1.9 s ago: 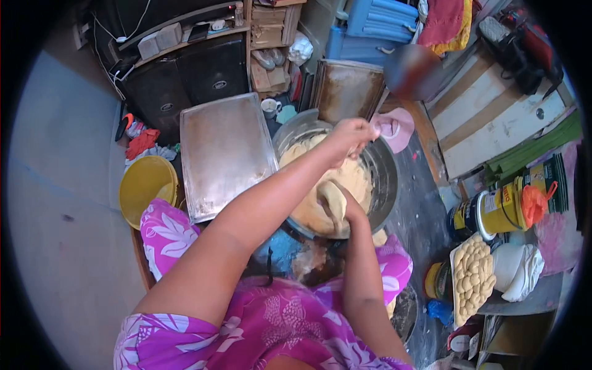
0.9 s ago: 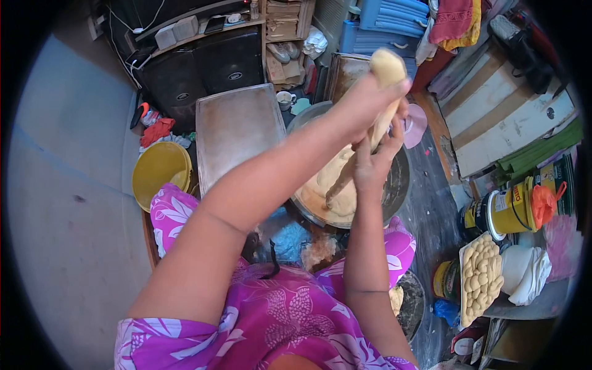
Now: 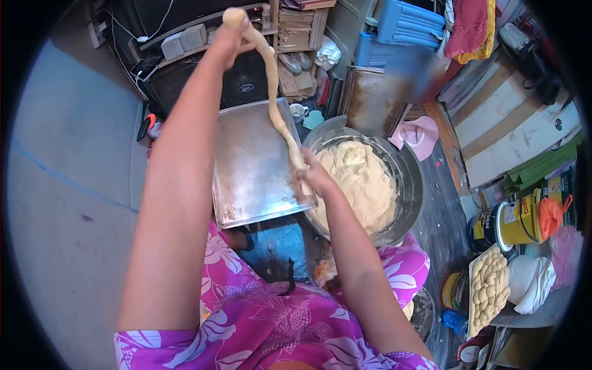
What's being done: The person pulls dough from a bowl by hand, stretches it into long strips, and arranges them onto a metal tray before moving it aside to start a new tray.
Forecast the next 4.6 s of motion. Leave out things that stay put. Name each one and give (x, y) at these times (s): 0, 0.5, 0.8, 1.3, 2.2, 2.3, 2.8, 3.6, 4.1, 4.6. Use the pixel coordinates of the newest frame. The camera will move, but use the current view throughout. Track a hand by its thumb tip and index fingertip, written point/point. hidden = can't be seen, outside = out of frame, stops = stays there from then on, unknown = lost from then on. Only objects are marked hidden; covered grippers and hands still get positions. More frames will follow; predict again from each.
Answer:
long dough strip: (274, 102) (287, 128) (286, 126) (289, 136) stops
left hand: (248, 18)/(250, 22) (272, 133)/(258, 134) (277, 122)/(267, 116) (282, 146)/(278, 145) (286, 121)/(269, 117) (289, 120)/(270, 116) (340, 224)/(340, 215) (339, 229)/(336, 226) stops
right hand: (296, 171)/(302, 147) (306, 197)/(309, 185) (304, 201)/(307, 183) (300, 198)/(311, 181) (297, 193)/(308, 172) (298, 194)/(308, 173) (354, 208)/(362, 203) (363, 180)/(366, 171) (351, 203)/(351, 195) (358, 182)/(366, 182)

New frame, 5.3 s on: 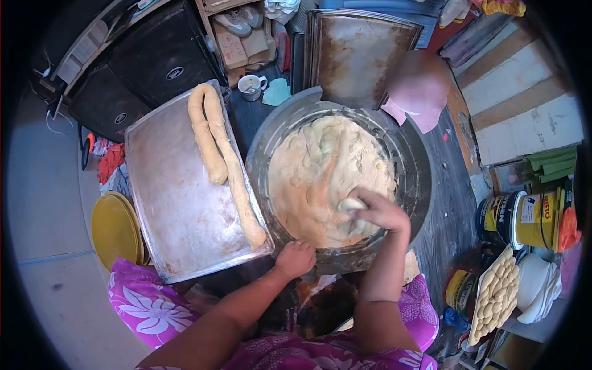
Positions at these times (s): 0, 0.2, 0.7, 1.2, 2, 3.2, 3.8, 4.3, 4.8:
long dough strip: (344, 185) (321, 199) (298, 196) (301, 205) (294, 205) (268, 112) (184, 316) (192, 287) (205, 233)
right hand: (352, 214)/(351, 201) (338, 187)/(346, 183) (298, 219)/(306, 196) (320, 242)/(322, 225) (289, 201)/(293, 191) (294, 245)/(301, 243) (232, 224)/(227, 208) (212, 222)/(211, 195) (223, 282)/(217, 257)

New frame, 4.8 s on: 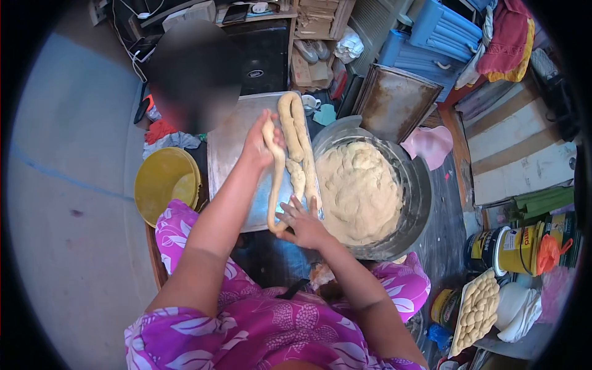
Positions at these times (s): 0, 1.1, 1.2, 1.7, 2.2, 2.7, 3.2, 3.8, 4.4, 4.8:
long dough strip: (275, 194) (286, 180) (290, 182) (286, 178) stops
thin dough strip: hidden hidden hidden hidden hidden (365, 186) (388, 223) (396, 223) (397, 200) (406, 178)
left hand: (263, 112)/(279, 117) (286, 134)/(269, 127) (279, 122)/(272, 114) (347, 236)/(345, 224) (344, 244)/(346, 237) (343, 246)/(339, 243) (355, 218)/(348, 195) (353, 217)/(354, 207) (383, 209)/(379, 212) (439, 163)/(433, 165)
right hand: (282, 233)/(281, 214) (305, 209)/(317, 189) (311, 206)/(321, 188) (359, 214)/(365, 209) (377, 165)/(387, 164) (359, 194)/(361, 190) (391, 237)/(396, 234) (435, 223)/(437, 222) (424, 211)/(431, 200) (369, 205)/(375, 196)

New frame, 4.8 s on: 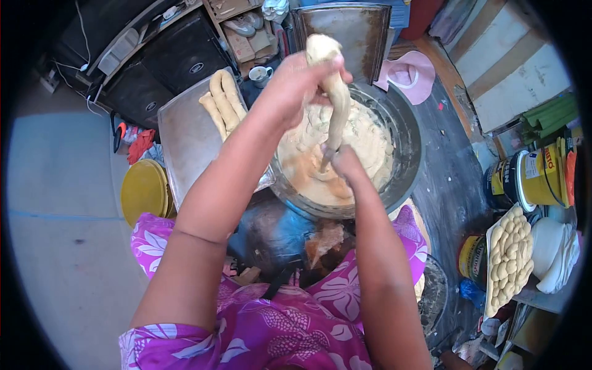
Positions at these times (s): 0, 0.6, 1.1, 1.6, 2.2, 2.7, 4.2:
thin dough strip: (339, 104) (317, 123) (318, 127) (317, 126) (318, 126) (316, 131) (327, 137)
left hand: (340, 58)/(344, 67) (332, 179)/(332, 173) (329, 177)/(330, 172) (332, 171)/(335, 165) (325, 190)/(328, 186) (299, 182)/(300, 177) (310, 193)/(299, 183)
right hand: (320, 152)/(331, 141) (372, 144)/(382, 124) (376, 153)/(383, 139) (379, 160)/(385, 146) (367, 166)/(372, 155) (311, 189)/(314, 187) (363, 194)/(369, 190)

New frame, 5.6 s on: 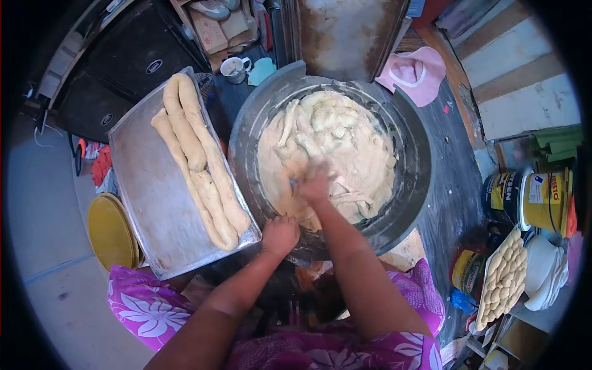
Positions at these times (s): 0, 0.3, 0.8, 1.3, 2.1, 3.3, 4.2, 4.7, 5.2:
extra-long dough strip: hidden hidden hidden (287, 161) (289, 182) (363, 232) (87, 233) hidden (58, 271)
right hand: (304, 174)/(320, 163) (314, 145)/(323, 136) (284, 203)/(283, 199) (291, 164)/(295, 145) (284, 208)/(281, 203) (294, 229)/(311, 205) (313, 217)/(305, 211) outside/(485, 368) (293, 212)/(291, 208)

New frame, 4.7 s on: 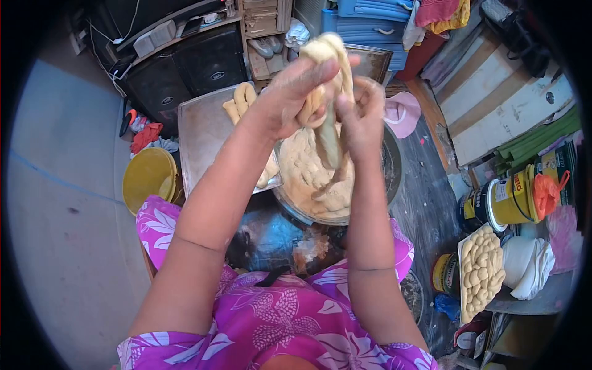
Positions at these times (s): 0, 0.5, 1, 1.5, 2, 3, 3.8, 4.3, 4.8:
extra-long dough strip: (329, 102) (178, 115) (155, 121) (175, 108) (192, 140) (201, 126) (211, 131) (218, 134) (231, 123)
left hand: (331, 56)/(352, 68) (59, 117)/(108, 49) (103, 117)/(117, 90) (164, 146)/(167, 122) (169, 215)/(183, 210) (175, 61)/(179, 63) (193, 104)/(188, 108) (209, 133)/(203, 134) (296, 177)/(295, 162)
right hand: (341, 96)/(349, 84) (305, 171)/(303, 173) (216, 72)/(222, 66) (215, 69)/(215, 62) (218, 105)/(213, 102) (240, 198)/(241, 179) (244, 195)/(242, 182) (252, 171)/(259, 155) (303, 173)/(310, 168)

